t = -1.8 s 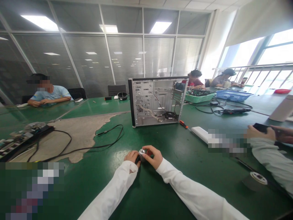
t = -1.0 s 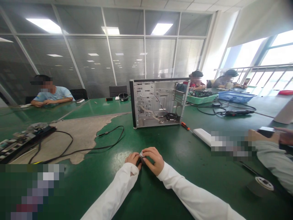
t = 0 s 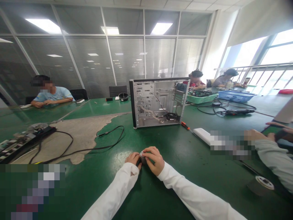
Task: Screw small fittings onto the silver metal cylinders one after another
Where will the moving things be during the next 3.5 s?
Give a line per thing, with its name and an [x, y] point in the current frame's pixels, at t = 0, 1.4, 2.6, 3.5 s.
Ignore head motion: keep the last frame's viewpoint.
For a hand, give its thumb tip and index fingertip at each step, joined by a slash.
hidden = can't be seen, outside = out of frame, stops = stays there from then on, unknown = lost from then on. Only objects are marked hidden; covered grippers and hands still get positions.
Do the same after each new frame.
right hand: [148, 159]/[142, 155] [151, 156]/[149, 155] [154, 158]/[152, 154] [147, 163]/[144, 151]

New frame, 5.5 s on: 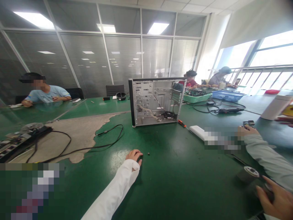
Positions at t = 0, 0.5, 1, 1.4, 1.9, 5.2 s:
silver metal cylinder: hidden [248, 176] [233, 166] stops
silver metal cylinder: [248, 175] [235, 168] [222, 161] stops

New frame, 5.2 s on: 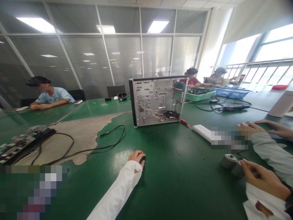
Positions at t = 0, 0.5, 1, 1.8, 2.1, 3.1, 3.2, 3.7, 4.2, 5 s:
silver metal cylinder: [228, 161] [228, 161] [228, 161] [233, 160] [230, 158] [143, 153] [144, 154] [144, 153] [146, 151] [145, 149]
left hand: [142, 162]/[145, 156] [142, 162]/[145, 156] [143, 162]/[145, 156] [143, 162]/[145, 156] [143, 162]/[145, 156] [142, 162]/[142, 152] stops

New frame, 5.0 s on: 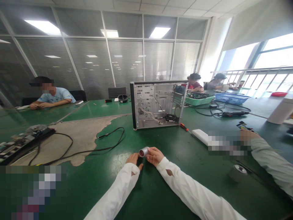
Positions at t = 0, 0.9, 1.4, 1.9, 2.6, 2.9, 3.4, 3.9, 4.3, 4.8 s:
silver metal cylinder: [144, 152] [151, 147] [151, 146] [146, 147] [145, 152] [147, 153] [149, 153] [150, 153] [146, 155] [144, 156]
right hand: [148, 148]/[149, 149] [152, 146]/[150, 150] [153, 145]/[150, 149] [150, 146]/[149, 147] [149, 149]/[149, 146] [149, 148]/[148, 145] [150, 148]/[146, 147] [150, 147]/[146, 146] [149, 149]/[148, 147] [145, 159]/[143, 151]

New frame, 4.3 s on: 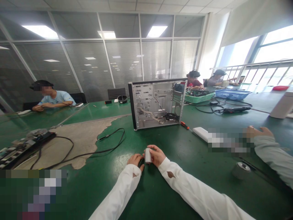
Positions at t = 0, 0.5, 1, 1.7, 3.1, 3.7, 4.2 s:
small metal fitting: hidden hidden hidden [149, 148] [150, 157] stops
right hand: [150, 150]/[149, 147] [146, 159]/[144, 152] [146, 157]/[144, 154] [151, 150]/[150, 149] [158, 154]/[153, 151] [154, 159]/[148, 151] [147, 165]/[146, 155]

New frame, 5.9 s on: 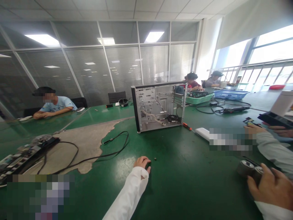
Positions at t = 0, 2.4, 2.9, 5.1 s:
silver metal cylinder: [245, 169] [245, 169] [245, 169] [234, 162]
right hand: [250, 177]/[264, 164] [264, 168]/[266, 162] [267, 172]/[269, 166] [228, 160]/[237, 155]

